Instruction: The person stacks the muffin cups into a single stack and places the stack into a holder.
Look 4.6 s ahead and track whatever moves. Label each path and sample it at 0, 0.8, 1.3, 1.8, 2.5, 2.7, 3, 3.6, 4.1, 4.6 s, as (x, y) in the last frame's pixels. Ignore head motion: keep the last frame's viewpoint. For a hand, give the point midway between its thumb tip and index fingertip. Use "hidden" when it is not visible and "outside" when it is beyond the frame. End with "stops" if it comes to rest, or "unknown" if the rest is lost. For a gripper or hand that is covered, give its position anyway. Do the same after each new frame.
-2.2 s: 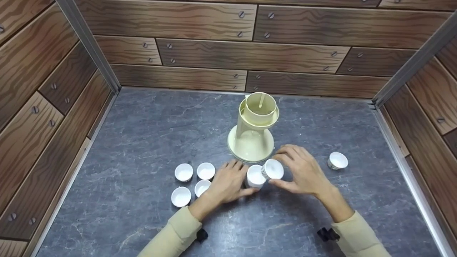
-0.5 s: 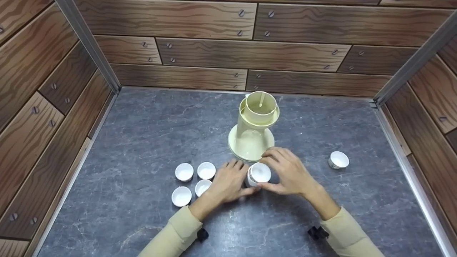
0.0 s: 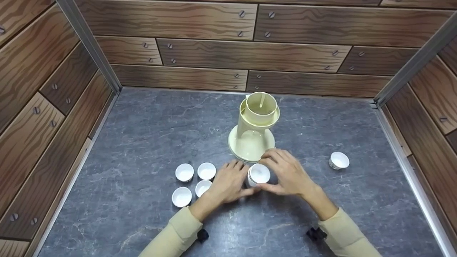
right hand: (263, 176) (262, 176) (262, 177) (261, 177) (265, 177) (268, 176) (275, 175) (292, 174) (303, 172) (313, 168)

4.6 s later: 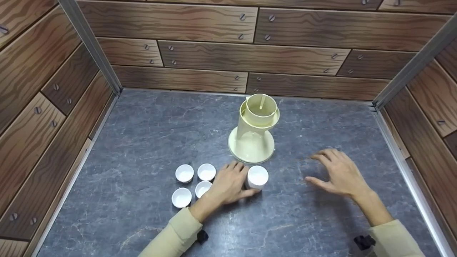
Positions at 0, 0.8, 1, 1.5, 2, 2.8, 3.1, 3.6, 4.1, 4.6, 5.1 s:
white muffin cup: (338, 162) (338, 162) (338, 162) (338, 162) (338, 162) (338, 163) (338, 163) (336, 163) (334, 163) (327, 163) (321, 163)
right hand: (313, 170) (327, 166) (330, 165) (335, 163) (338, 163) (339, 163) (340, 164) (339, 165) (335, 165) (329, 165) (323, 165)

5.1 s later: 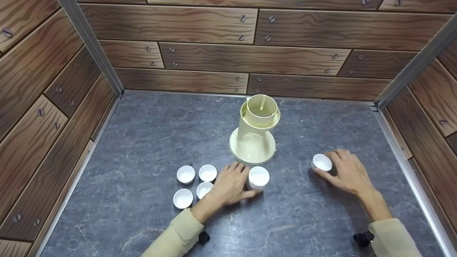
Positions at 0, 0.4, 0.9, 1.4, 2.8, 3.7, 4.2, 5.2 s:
white muffin cup: (322, 163) (316, 164) (309, 165) (302, 166) (280, 166) (268, 171) (262, 174) (259, 176)
right hand: (324, 165) (319, 166) (312, 168) (305, 169) (283, 169) (271, 173) (266, 177) (263, 179)

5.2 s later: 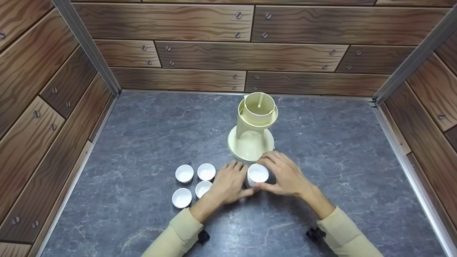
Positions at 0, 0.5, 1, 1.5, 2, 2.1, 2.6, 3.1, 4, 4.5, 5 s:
white muffin cup: (206, 172) (206, 172) (206, 172) (206, 172) (206, 172) (206, 172) (206, 172) (206, 172) (208, 172) (212, 171) (218, 171)
left hand: (259, 179) (259, 179) (254, 182) (242, 178) (228, 176) (225, 175) (217, 173) (216, 173) (214, 173) (218, 172) (225, 172)

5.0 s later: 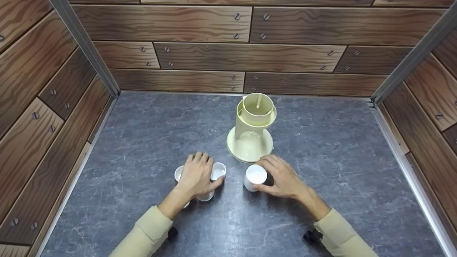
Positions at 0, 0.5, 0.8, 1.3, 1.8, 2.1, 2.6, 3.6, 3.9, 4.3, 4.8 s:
white muffin cup: (217, 171) (224, 171) (229, 173) (233, 172) (240, 171) (245, 170) (249, 170) (255, 172) stops
left hand: (224, 173) (231, 173) (235, 174) (241, 174) (247, 171) (251, 170) (256, 170) (262, 172) stops

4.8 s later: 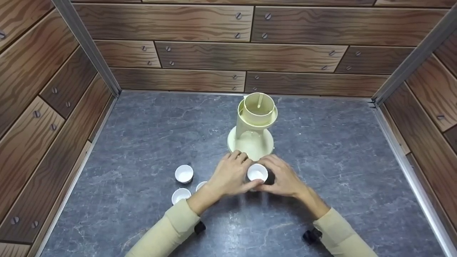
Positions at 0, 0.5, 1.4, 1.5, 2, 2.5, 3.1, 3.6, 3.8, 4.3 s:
left hand: (263, 174) (263, 174) (254, 172) (251, 173) (238, 178) (227, 182) (218, 185) (215, 189) stops

